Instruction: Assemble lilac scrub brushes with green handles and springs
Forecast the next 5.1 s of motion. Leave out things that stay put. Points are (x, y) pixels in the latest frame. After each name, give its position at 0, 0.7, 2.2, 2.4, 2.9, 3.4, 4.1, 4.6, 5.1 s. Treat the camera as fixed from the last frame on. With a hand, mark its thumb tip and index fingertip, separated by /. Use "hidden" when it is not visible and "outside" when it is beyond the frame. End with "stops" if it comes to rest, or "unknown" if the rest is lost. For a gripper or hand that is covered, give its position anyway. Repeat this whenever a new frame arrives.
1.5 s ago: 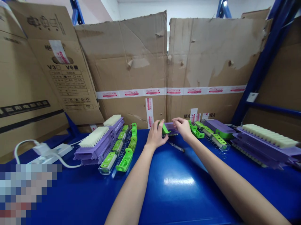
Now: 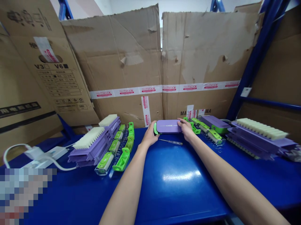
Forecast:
left hand: (159, 135)/(158, 121) (157, 136)/(157, 122) (164, 137)/(158, 122) (164, 136)/(158, 121) (164, 136)/(154, 120) (161, 134)/(151, 120) (163, 132)/(153, 124) (161, 129)/(153, 121) (161, 129)/(153, 121)
right hand: (178, 121)/(176, 118) (177, 122)/(175, 118) (176, 122)/(175, 119) (176, 122)/(175, 119) (174, 121)/(174, 119) (171, 123)/(171, 119) (173, 122)/(172, 123) (174, 122)/(173, 122) (178, 121)/(176, 123)

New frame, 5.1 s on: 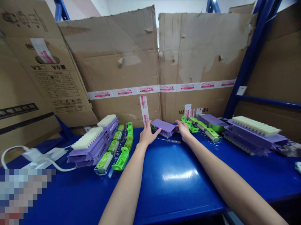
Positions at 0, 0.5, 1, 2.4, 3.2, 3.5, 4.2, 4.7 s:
left hand: (160, 129)/(151, 121) (158, 127)/(152, 121) (152, 127)/(151, 121) (160, 134)/(156, 121) stops
right hand: (176, 120)/(174, 122) (175, 121)/(172, 123) (169, 123)/(167, 125) (164, 122)/(162, 120) (163, 123)/(161, 121) (164, 122)/(161, 121) (179, 120)/(177, 117) (201, 125)/(207, 124)

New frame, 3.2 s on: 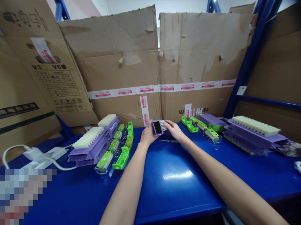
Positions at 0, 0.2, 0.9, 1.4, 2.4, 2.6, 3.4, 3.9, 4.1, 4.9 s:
flat green plastic plate: (213, 133) (213, 133) (213, 133) hidden hidden hidden hidden (202, 126) stops
right hand: (164, 123)/(161, 121) (164, 122)/(161, 121) (179, 120)/(178, 117) (201, 125)/(207, 124) (201, 127)/(209, 125) (204, 132)/(208, 128) (205, 132)/(207, 128) (206, 131)/(202, 124) stops

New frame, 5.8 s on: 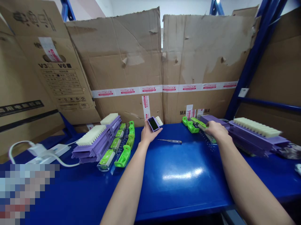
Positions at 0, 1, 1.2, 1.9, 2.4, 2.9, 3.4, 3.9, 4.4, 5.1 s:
flat green plastic plate: (203, 128) (203, 127) (202, 125) (175, 128) (166, 127) (161, 124) (162, 124) (160, 123) (161, 124) (165, 124)
metal coil springs: hidden hidden hidden hidden hidden hidden hidden (189, 146) (185, 139) (180, 128)
left hand: (161, 129)/(150, 119) (152, 122)/(140, 118) (151, 123)/(140, 120) (160, 130)/(154, 122) (163, 129)/(163, 129) (161, 127)/(160, 128) (161, 127)/(159, 128) (160, 126)/(159, 127) (159, 125)/(158, 126) (161, 127)/(163, 126)
right hand: (205, 130)/(205, 127) (202, 128)/(207, 125) (204, 123)/(206, 118) (174, 126)/(175, 127) (168, 127)/(168, 127) (189, 131)/(191, 131) (195, 132)/(196, 130) (182, 130)/(182, 127) (179, 131)/(178, 126) (181, 119)/(184, 113)

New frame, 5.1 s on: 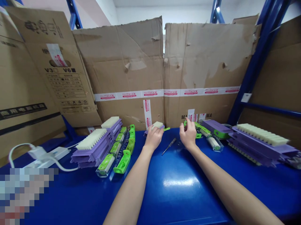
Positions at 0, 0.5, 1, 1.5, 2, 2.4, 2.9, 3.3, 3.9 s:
flat green plastic plate: (166, 129) (166, 131) (165, 132) (164, 133) (163, 135) (165, 134) (168, 135) stops
metal coil springs: (182, 134) (174, 132) (175, 131) (176, 129) (173, 132) (174, 133) stops
left hand: (162, 132)/(164, 131) (161, 132)/(164, 129) (163, 133)/(165, 131) (164, 133)/(167, 131) (160, 135)/(163, 134) (167, 137)/(167, 134) (169, 134)/(167, 135) (168, 133)/(166, 135) (169, 135)/(167, 136)
right hand: (182, 124)/(186, 118) (173, 134)/(172, 128) unknown

